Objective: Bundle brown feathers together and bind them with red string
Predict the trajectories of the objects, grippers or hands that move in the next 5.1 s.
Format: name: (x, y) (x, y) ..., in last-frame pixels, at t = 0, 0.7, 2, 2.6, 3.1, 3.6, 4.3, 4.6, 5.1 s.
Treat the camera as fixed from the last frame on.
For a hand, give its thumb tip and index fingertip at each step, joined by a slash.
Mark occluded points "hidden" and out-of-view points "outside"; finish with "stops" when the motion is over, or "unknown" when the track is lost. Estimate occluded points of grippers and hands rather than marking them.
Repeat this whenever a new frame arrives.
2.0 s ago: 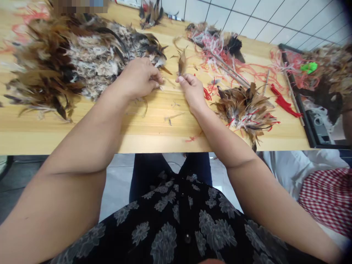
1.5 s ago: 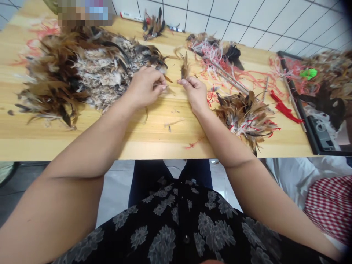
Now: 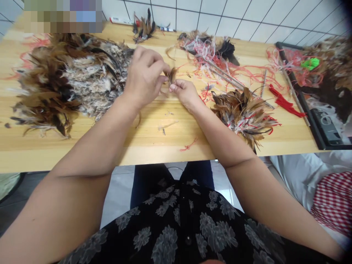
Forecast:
bundle of brown feathers: (172, 76) (175, 69) (176, 70) (173, 69) (168, 65) (171, 67) (173, 68) (172, 68) (169, 69)
left hand: (167, 74)/(170, 76) (166, 88)/(162, 93) (174, 77)/(164, 75) (174, 85)/(168, 85) (170, 84)/(162, 82) (139, 93)/(137, 91) (149, 82)/(150, 82) (163, 81)/(161, 81) (165, 85)/(162, 80)
right hand: (165, 84)/(168, 92) (167, 80)/(171, 90) (161, 82)/(167, 90) (168, 84)/(170, 91) (164, 85)/(166, 89) (167, 80)/(169, 89) (166, 77)/(169, 89) (162, 77)/(167, 90) (158, 79)/(166, 91)

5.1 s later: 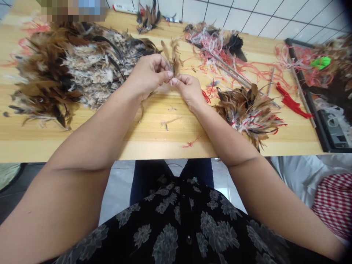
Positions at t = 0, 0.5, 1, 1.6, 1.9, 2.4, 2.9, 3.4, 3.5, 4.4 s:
bundle of brown feathers: (174, 62) (175, 61) (175, 61) (179, 59) (180, 59) (179, 58) (173, 61) (174, 57) (175, 57) (165, 58)
long brown feather: hidden hidden hidden hidden hidden (152, 46) (163, 49) hidden hidden hidden
left hand: (169, 79)/(166, 74) (143, 95)/(145, 92) (150, 89)/(151, 92) (155, 85)/(153, 85) unknown
right hand: (162, 72)/(170, 85) (167, 67)/(174, 82) (168, 73)/(171, 85) (172, 70)/(175, 83) (174, 71)/(175, 82) (172, 70)/(174, 82) (164, 69)/(170, 85) (159, 70)/(171, 85) (160, 70)/(171, 84) unknown

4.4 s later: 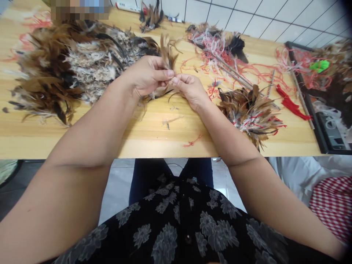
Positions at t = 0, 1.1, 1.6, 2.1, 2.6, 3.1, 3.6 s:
bundle of brown feathers: (168, 57) (180, 53) (188, 53) (185, 56) (180, 58) (180, 57) (177, 59)
left hand: (174, 79)/(168, 75) (170, 80)/(169, 77) (167, 101)/(169, 100) (172, 66)/(165, 64) (175, 74)/(171, 69) (176, 75)/(173, 71) (175, 80)/(171, 77)

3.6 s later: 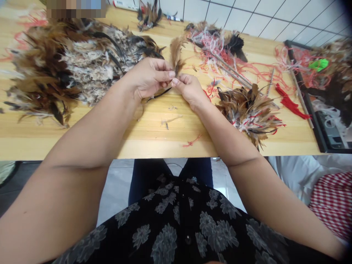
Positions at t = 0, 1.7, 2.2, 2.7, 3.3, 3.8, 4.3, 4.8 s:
bundle of brown feathers: (176, 58) (245, 23) (218, 26) (199, 41) (179, 56) (179, 67) (195, 43) (177, 57)
black feather: (163, 92) (163, 92) (163, 92) (163, 92) (163, 92) (163, 92) (166, 94) (154, 48)
piece of red string: hidden hidden (190, 75) (176, 79) (180, 78) (185, 85) hidden hidden
left hand: (174, 79)/(170, 76) (208, 95)/(208, 95) (185, 79)/(183, 77) (177, 81)/(181, 69) (172, 80)/(173, 82) (157, 69)/(156, 72) (160, 95)/(157, 95) (170, 56)/(151, 63)
right hand: (159, 73)/(172, 87) (228, 41)/(228, 46) (206, 46)/(203, 57) unknown

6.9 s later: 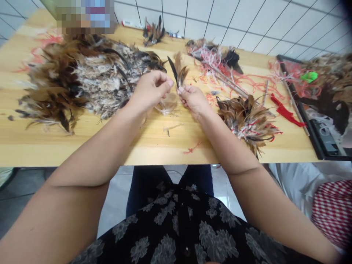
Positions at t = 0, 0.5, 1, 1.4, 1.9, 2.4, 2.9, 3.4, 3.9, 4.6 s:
black feather: (173, 69) (170, 73) (175, 69) (174, 68) (172, 66) (166, 69) (168, 70) (169, 70) (162, 72) (171, 72)
pale fluffy feather: (166, 109) (166, 109) (171, 109) (171, 103) (167, 87) (172, 99) hidden hidden hidden hidden
left hand: (171, 84)/(168, 85) (168, 87)/(167, 87) (162, 115)/(161, 111) (158, 100)/(161, 100) (175, 81)/(161, 81) (181, 80)/(169, 90) (179, 85)/(169, 87) (177, 90)/(170, 88) (180, 88)/(164, 87) (178, 87)/(174, 88)

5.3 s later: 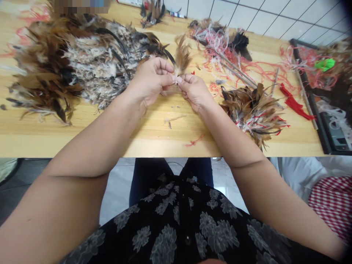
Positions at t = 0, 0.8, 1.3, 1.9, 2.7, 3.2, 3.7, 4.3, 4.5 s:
bundle of brown feathers: (181, 59) (159, 52) (164, 54) (163, 54) (167, 53) (171, 55) (173, 58) (173, 57) (187, 47)
black feather: (170, 56) (152, 56) (156, 56) (155, 56) (158, 55) (160, 55) (163, 58) (175, 52) (180, 50)
left hand: (180, 81)/(170, 73) (175, 63)/(164, 70) (179, 64)/(166, 73) (181, 66)/(164, 72) (182, 67)/(168, 75) (186, 70)/(168, 79) (185, 75)/(172, 78) (183, 68)/(170, 72) (177, 76)/(170, 78)

